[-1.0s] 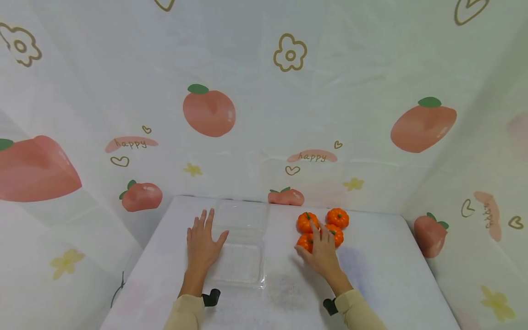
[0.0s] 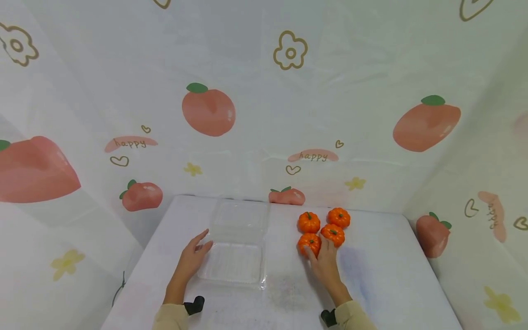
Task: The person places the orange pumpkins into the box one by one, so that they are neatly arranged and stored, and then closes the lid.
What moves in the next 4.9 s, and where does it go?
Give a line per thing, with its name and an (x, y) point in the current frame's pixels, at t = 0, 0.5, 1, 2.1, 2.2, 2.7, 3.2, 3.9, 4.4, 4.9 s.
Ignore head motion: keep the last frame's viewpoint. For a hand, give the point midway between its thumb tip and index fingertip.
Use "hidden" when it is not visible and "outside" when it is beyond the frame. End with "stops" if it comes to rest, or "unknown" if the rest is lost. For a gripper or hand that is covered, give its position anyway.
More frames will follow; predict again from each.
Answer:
small orange pumpkin: (309, 245) (309, 245) (308, 247) (300, 238) (299, 237) (294, 234) (285, 232) (269, 236) (261, 236) (253, 236)
left hand: (206, 238) (204, 244) (201, 245) (203, 248) stops
right hand: (311, 242) (314, 243) (312, 244) (303, 234) (302, 233) (296, 229) (286, 229) (270, 233) (261, 233) (253, 234)

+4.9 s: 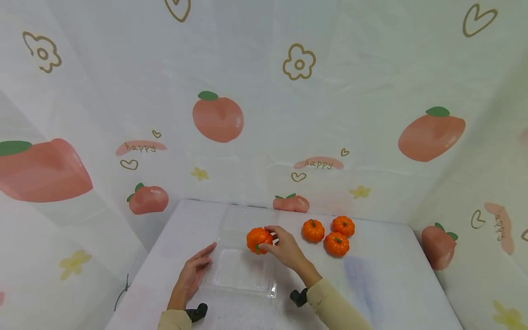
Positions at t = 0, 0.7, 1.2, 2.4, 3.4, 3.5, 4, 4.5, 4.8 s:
small orange pumpkin: (259, 240) (248, 243) (241, 246) (233, 251) (228, 255) (228, 257) (228, 263) stops
right hand: (258, 239) (247, 242) (239, 249) (231, 253) (231, 255) (231, 254) (232, 249) (235, 241) (239, 242)

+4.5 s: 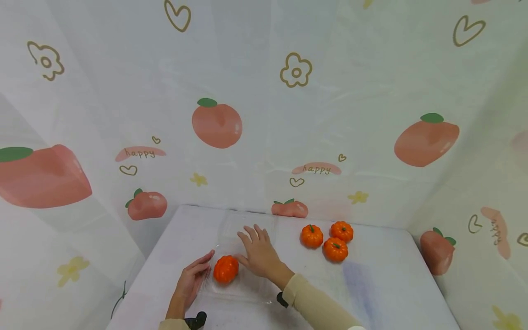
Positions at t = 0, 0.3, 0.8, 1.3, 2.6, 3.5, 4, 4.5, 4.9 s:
small orange pumpkin: (311, 237) (311, 237) (311, 237) (311, 237) (311, 237) (308, 237) (305, 241) (300, 244) (297, 241)
right hand: (233, 246) (237, 247) (246, 248) (262, 245) (299, 233) (301, 237) (297, 240) stops

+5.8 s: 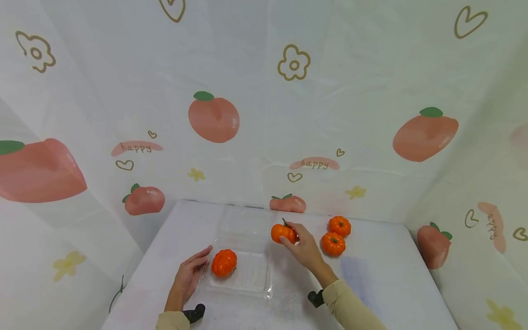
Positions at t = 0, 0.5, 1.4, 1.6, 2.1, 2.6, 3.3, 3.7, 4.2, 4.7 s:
small orange pumpkin: (284, 235) (271, 240) (251, 258) (249, 261) (243, 267) (236, 272) (230, 278) (228, 277) stops
right hand: (280, 232) (268, 240) (246, 258) (243, 262) (237, 267) (231, 271) (229, 277) (226, 279) (227, 279) (229, 274)

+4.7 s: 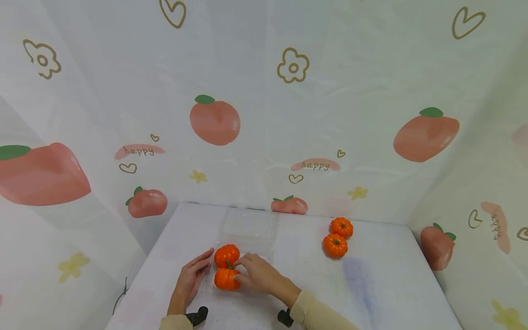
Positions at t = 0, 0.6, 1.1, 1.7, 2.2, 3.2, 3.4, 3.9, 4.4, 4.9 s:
right hand: (230, 276) (238, 262) (247, 258) (257, 250) (266, 248) (282, 248) (286, 247) (300, 247) (314, 248) (329, 246)

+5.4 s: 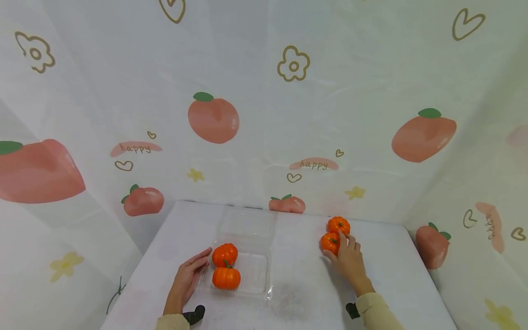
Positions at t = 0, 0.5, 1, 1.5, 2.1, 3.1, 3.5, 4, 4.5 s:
small orange pumpkin: (331, 244) (330, 244) (329, 244) (326, 244) (321, 238) (306, 229) (298, 229) (286, 228) (274, 236)
right hand: (332, 244) (333, 244) (330, 245) (325, 245) (322, 239) (305, 230) (297, 231) (286, 231) (273, 239)

